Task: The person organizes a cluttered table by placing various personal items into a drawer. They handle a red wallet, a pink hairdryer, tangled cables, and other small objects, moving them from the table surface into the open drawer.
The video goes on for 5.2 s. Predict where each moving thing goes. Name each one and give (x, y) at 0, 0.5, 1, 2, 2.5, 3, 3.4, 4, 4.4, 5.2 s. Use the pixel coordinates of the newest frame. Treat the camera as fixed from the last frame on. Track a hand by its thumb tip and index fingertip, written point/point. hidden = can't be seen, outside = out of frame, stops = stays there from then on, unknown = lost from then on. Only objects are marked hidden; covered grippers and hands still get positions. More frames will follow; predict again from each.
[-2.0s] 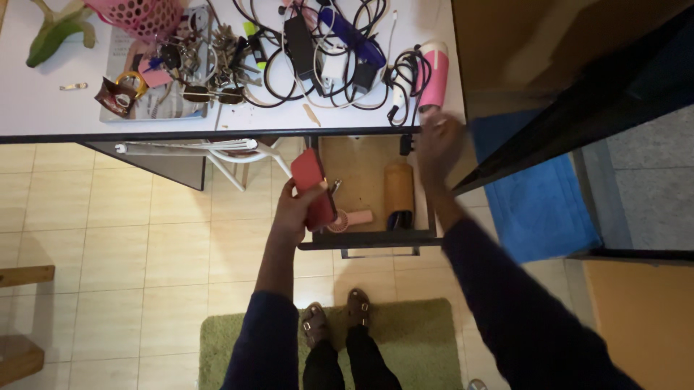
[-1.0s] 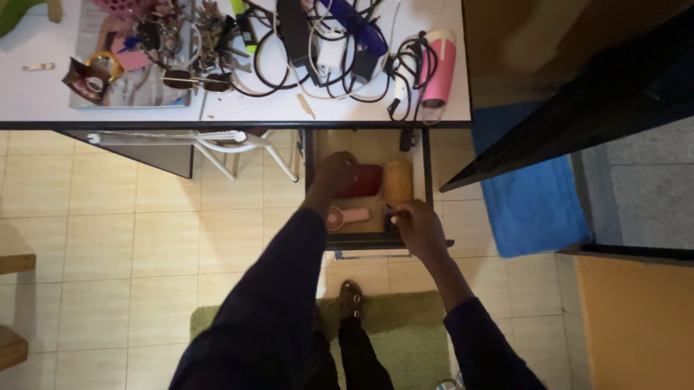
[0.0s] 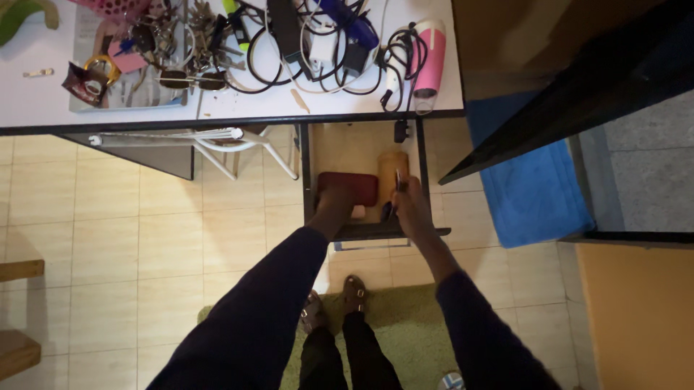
red wallet: (348, 187) (342, 190) (346, 200) stops
pink and white hairdryer with cord: (423, 63) (423, 63) (423, 63) (423, 63) (423, 63) (423, 63) (423, 63) (413, 52) (427, 101) (384, 158)
metal nail clipper: (398, 179) (349, 177) (353, 188) (348, 193) (357, 216) (356, 220) stops
left hand: (348, 204)/(346, 198) (344, 201)/(343, 195) (347, 211)/(349, 201) (339, 186)/(340, 190) (346, 220)/(344, 218) (331, 194)/(326, 184) (328, 192)/(324, 181) (344, 199)/(338, 187) (356, 183)/(348, 167) (327, 142)/(313, 135)
right hand: (396, 192)/(397, 178) (349, 184)/(346, 179) (353, 195)/(346, 191) (353, 202)/(353, 191) (365, 222)/(362, 216) (370, 224)/(365, 221) (424, 69)/(463, 60) (382, 81)/(449, 51) (396, 133)/(435, 89) (385, 203)/(386, 125)

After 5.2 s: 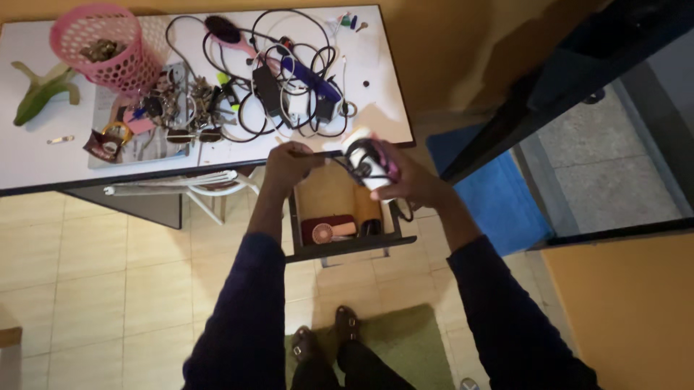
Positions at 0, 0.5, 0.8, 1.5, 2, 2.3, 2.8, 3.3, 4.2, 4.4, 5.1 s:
pink and white hairdryer with cord: (371, 165) (353, 188) (348, 182) (332, 168) (334, 167) (336, 172) (337, 164) (313, 141) stops
black plug charger with cable: (324, 109) (324, 109) (324, 109) (324, 109) (324, 109) (324, 109) (324, 109) (324, 109) (336, 100) (338, 87) outside
left hand: (323, 161)/(311, 156) (332, 161)/(324, 155) (334, 184)/(323, 177) (337, 185)/(322, 189) (337, 191)/(337, 193) (321, 203)/(325, 206) (333, 200)/(328, 200) (311, 183)/(319, 181) (258, 136)/(268, 133) (266, 134)/(273, 131) outside
right hand: (375, 197)/(370, 137) (351, 222)/(370, 165) (333, 212)/(369, 170) (356, 193)/(331, 153) (344, 188)/(329, 154) (353, 193)/(352, 175) (356, 182)/(359, 157) (339, 187)/(341, 180) (330, 108)/(348, 96) (330, 94)/(351, 78) outside

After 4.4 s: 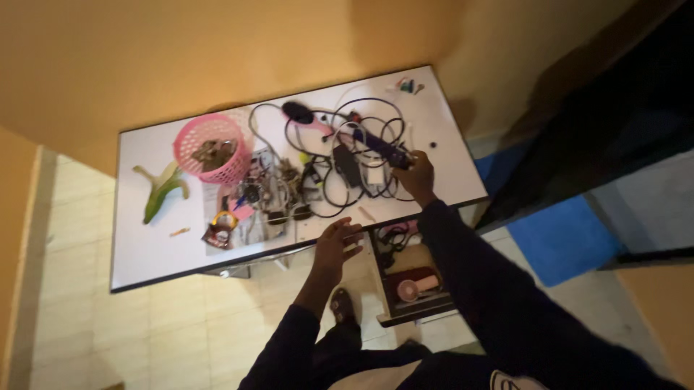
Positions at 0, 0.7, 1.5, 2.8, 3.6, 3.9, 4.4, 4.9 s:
black plug charger with cable: (400, 161) (426, 57) outside (382, 196) (444, 268) (431, 244) (451, 285) (416, 265)
left hand: (345, 227)/(349, 219) (412, 93)/(405, 71) outside (378, 203)/(377, 183) (435, 270)/(432, 249) (428, 265)/(405, 242) (443, 299)/(429, 269) (413, 267)/(385, 252)
right hand: (391, 168)/(411, 150) (412, 77)/(440, 43) (390, 103)/(387, 104) (483, 128)/(493, 110) (450, 260)/(450, 252) (442, 246)/(436, 238) (445, 257)/(441, 250) (445, 290)/(454, 281)

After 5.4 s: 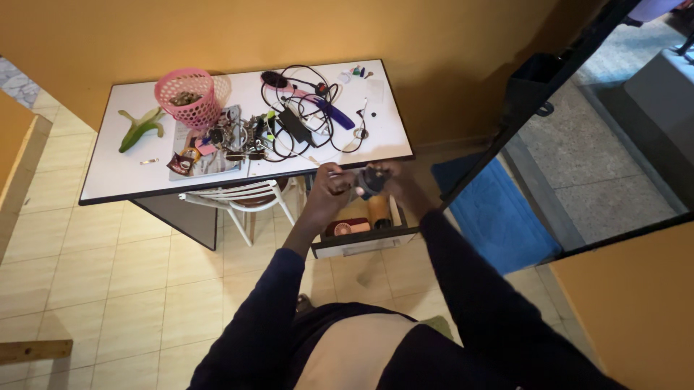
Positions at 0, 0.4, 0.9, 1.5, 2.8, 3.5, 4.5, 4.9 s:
black plug charger with cable: (368, 182) (350, 220) (345, 192) (361, 240) (356, 205) (355, 208) (342, 199) (342, 199)
left hand: (358, 190)/(341, 173) (348, 222)/(336, 204) (338, 198)/(321, 192) (358, 244)/(358, 234) (359, 249)/(352, 234) (360, 249)/(355, 239) (343, 215)/(338, 210) (333, 161)/(327, 156)
right hand: (368, 176)/(370, 182) (362, 221)/(366, 220) (363, 213)/(368, 219) (350, 228)/(359, 214) (352, 217)/(354, 199) (350, 217)/(352, 207) (352, 191)/(356, 188) (345, 140)/(350, 141)

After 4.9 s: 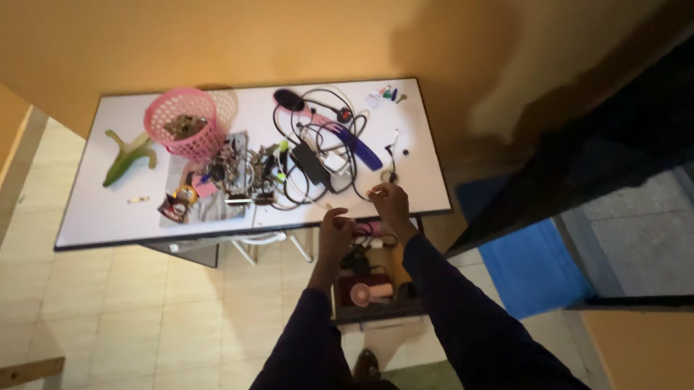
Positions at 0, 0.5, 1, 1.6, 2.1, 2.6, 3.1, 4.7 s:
black laptop power adapter with cables: (309, 164) (310, 165) (313, 150) (293, 33) (279, 92) (278, 71) (276, 63) (249, 163)
white charger with cable: (335, 163) (335, 163) (339, 166) (320, 169) hidden hidden hidden hidden
left hand: (351, 221)/(345, 212) (329, 175)/(305, 173) (325, 155)/(325, 158) (298, 50)/(293, 41) (278, 81)/(283, 90) (290, 95)/(274, 72) (281, 104)/(275, 37) (268, 175)/(244, 155)
right hand: (368, 192)/(373, 192) (330, 182)/(334, 176) (339, 167)/(342, 158) (363, 118)/(363, 119) (366, 29)/(374, 18) (340, 162)/(335, 148) (335, 91)/(357, 60) unknown

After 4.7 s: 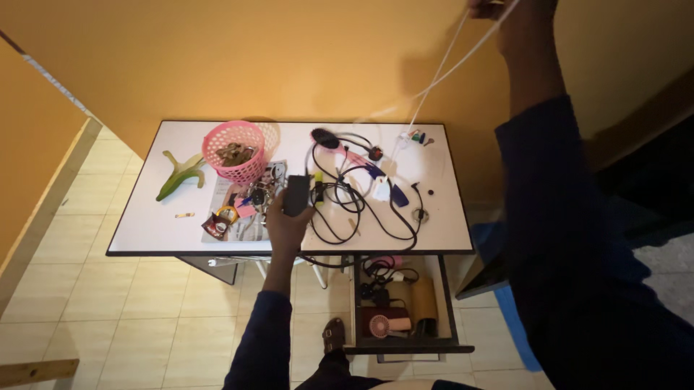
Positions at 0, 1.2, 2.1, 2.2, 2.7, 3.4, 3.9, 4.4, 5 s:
black laptop power adapter with cables: (296, 196) (311, 208) (349, 78) (351, 116) (311, 156) (284, 215) (286, 159) (234, 198) (206, 221)
left hand: (312, 208)/(291, 188) (319, 220)/(308, 212) (354, 99)/(336, 69) (367, 130)/(345, 102) (325, 180)/(320, 164) (292, 217)/(297, 200) (286, 169)/(303, 156) (222, 292)/(254, 228) (202, 291)/(217, 243)

